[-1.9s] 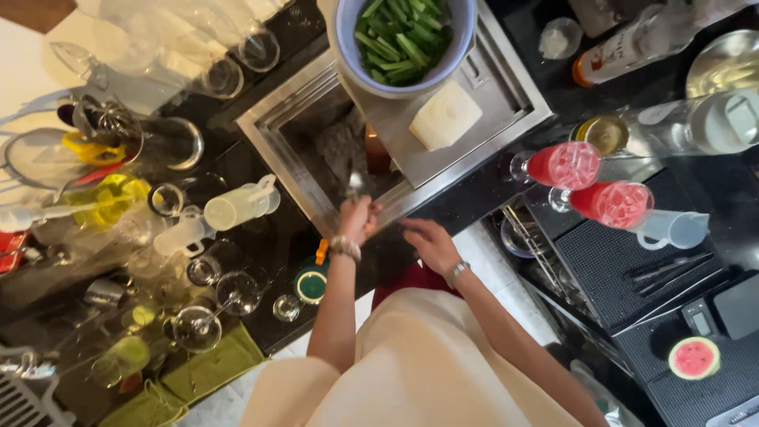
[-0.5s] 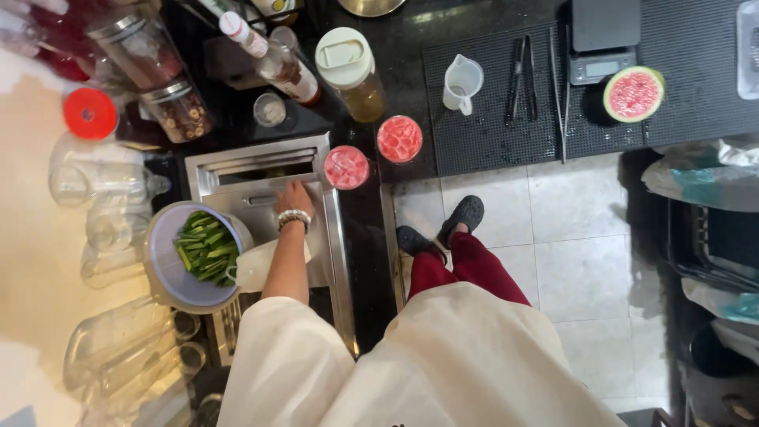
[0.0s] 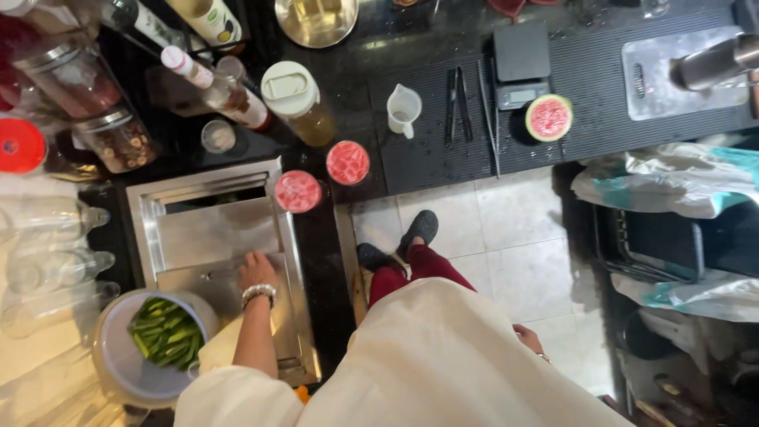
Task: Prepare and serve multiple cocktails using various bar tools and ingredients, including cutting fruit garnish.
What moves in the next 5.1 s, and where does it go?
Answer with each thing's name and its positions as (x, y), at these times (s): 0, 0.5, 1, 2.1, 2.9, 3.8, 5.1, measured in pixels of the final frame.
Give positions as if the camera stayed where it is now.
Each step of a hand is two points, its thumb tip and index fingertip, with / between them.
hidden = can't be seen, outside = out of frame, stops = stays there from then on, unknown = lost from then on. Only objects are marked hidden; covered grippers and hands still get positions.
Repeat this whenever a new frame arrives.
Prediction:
steel sliding ice bin lid: (228, 318) (241, 305) (340, 243) (340, 243) hidden hidden hidden
purple bowl of green leaves: (152, 346) (164, 324) hidden (447, 187) hidden hidden hidden
steel milk pitcher: (715, 63) (715, 63) (710, 73) (612, 52) stops
small watermelon half: (549, 117) (549, 117) (549, 117) (552, 121) (690, 59) (688, 68) (733, 46)
cleaver with wooden handle: hidden outside outside outside (740, 42) (755, 37) (719, 67)
left hand: (265, 261)/(261, 255) (302, 296)/(291, 277) (548, 197)/(546, 183) (581, 139)/(556, 94) (696, 59)/(682, 60) (687, 66)/(671, 48) (752, 65)/(752, 15)
right hand: (510, 331)/(511, 326) (523, 238)/(520, 240) (696, 93)/(755, 64) (751, 117)/outside (738, 87)/(738, 91) outside (747, 92)/(728, 114)

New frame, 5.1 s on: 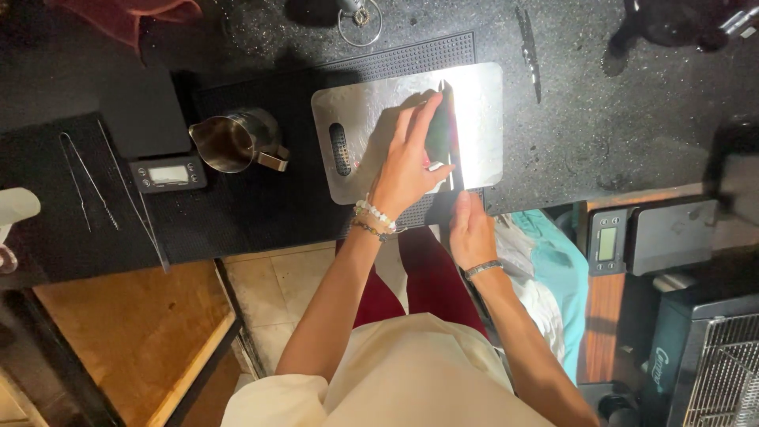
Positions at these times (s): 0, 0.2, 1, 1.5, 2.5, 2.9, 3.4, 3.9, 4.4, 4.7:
small watermelon half: (436, 130) (443, 133) (429, 147) (430, 148) (392, 143) (393, 144) (370, 151) (389, 153) (385, 152) (382, 152)
cleaver with wooden handle: (454, 140) (456, 139) (441, 139) (440, 125) (422, 171) (408, 147) (451, 144) (409, 164) (419, 189) (418, 193)
left hand: (450, 171)/(437, 95) (453, 172)/(446, 95) (458, 184)/(431, 122) (448, 178)/(418, 124) (408, 169)/(385, 120) (413, 171)/(389, 121) (390, 176)/(363, 125) (406, 176)/(385, 129) (398, 167)/(383, 129) (397, 168)/(380, 129)
right hand: (465, 195)/(456, 213) (462, 194)/(455, 203) (455, 196)/(457, 204) (452, 187)/(453, 195) (440, 216)/(435, 233) (421, 202)/(424, 213) (462, 196)/(443, 222) (430, 216)/(421, 239) (440, 253)/(434, 273) (440, 259)/(435, 279)

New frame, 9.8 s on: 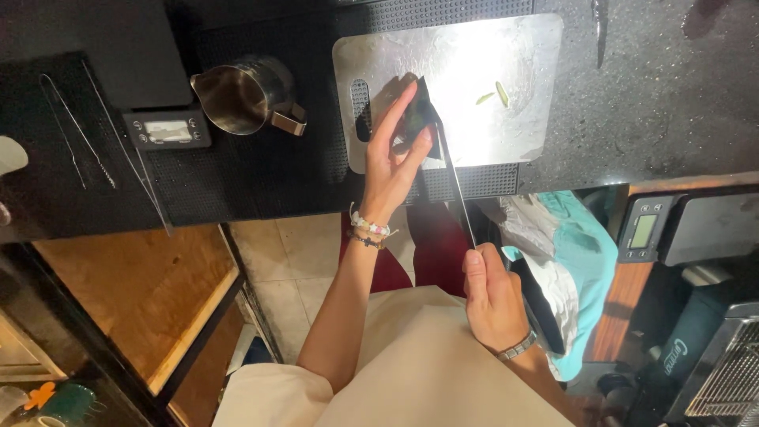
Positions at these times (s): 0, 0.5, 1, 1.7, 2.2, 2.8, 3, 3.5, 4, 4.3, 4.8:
cleaver with wooden handle: (453, 178) (458, 175) (457, 173) (455, 172) (452, 157) (455, 159) (454, 158) (456, 161) (470, 152) (445, 156) (446, 129)
left hand: (431, 132)/(415, 88) (435, 132)/(417, 87) (435, 131)/(417, 87) (429, 132)/(417, 84) (431, 129)/(416, 85) (433, 127)/(418, 85) (434, 126)/(419, 85) (435, 126)/(419, 84) (425, 122)/(410, 79) (420, 116)/(407, 78) (437, 119)/(421, 78)
right hand: (475, 251)/(469, 272) (480, 249)/(472, 271) (479, 248)/(474, 271) (471, 245)/(467, 254) (469, 238)/(466, 250) (470, 237)/(464, 255) (473, 236)/(467, 257) (477, 238)/(472, 259) (487, 226)/(478, 249) (466, 225)/(460, 245) (466, 200)/(460, 225)

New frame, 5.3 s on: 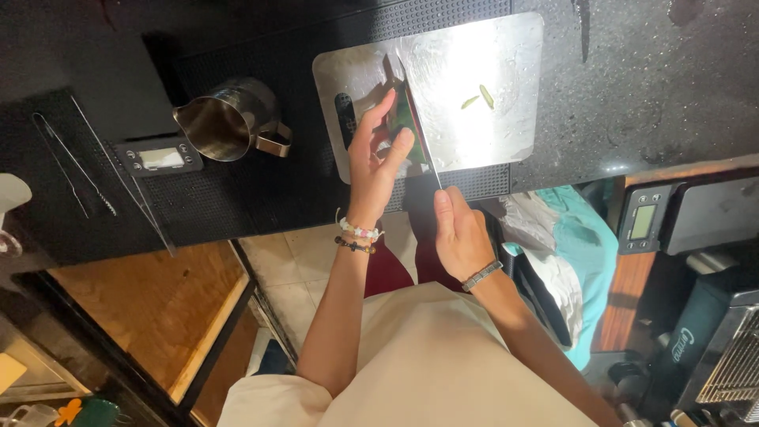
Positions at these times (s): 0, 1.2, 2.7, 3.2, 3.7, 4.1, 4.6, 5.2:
small watermelon half: (401, 121) (395, 131) (355, 138) (355, 138) (355, 138) (359, 138) (380, 130) (384, 131)
cleaver with wooden handle: (419, 122) (401, 110) (468, 158) (490, 203) (486, 194) (448, 178) (412, 130) (400, 171)
thin ragged watermelon slice: hidden (413, 121) (476, 157) (480, 185) (444, 83) (438, 72) stops
left hand: (413, 133)/(395, 93) (387, 125)/(381, 91) (347, 179)/(340, 164) (483, 192)/(491, 176) (436, 80)/(428, 90) (361, 117)/(344, 96) (341, 142)/(353, 129) (377, 144)/(364, 114)
right hand: (443, 192)/(444, 210) (420, 174)/(424, 180) (485, 217)/(511, 219) (498, 245)/(524, 241) (501, 248)/(526, 247) (477, 237)/(487, 241) (436, 191)/(435, 211) (430, 235)/(438, 250)

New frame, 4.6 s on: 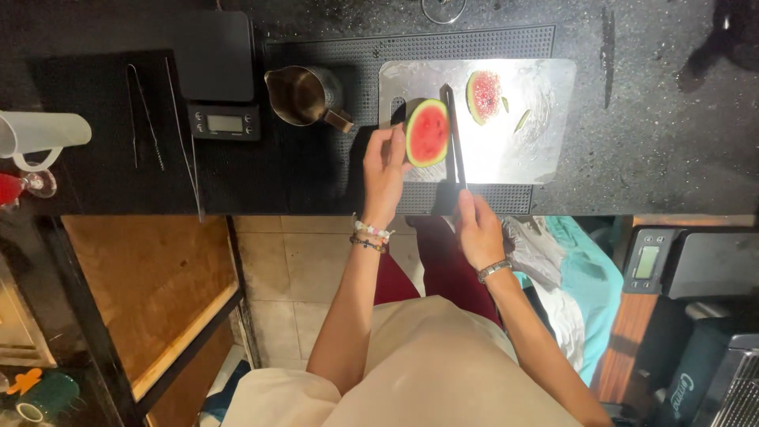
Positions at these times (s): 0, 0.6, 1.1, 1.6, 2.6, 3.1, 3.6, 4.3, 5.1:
small watermelon half: (426, 133) (430, 133) (441, 129) (441, 128) (433, 123) (425, 135) (416, 144) hidden hidden
cleaver with wooden handle: (453, 138) (444, 161) (461, 155) (455, 139) (441, 106) (431, 119) (456, 196) (513, 183) (519, 129)
round watermelon slice: hidden hidden hidden hidden hidden (441, 137) (427, 142) (437, 161) (425, 157)
left hand: (393, 132)/(403, 127) (427, 137)/(417, 115) (449, 130)/(432, 107) (448, 125)/(430, 106) (440, 121)/(427, 105) (416, 115)/(417, 103) (392, 127)/(403, 118) (433, 150)/(453, 129) (414, 183)/(413, 114)
right hand: (466, 193)/(460, 215) (464, 219)/(466, 239) (482, 220)/(483, 239) (475, 200)/(474, 219) (454, 165)/(453, 170) (446, 178)/(453, 179) (471, 234)/(486, 237) (522, 235)/(540, 237) (495, 186)/(515, 172)

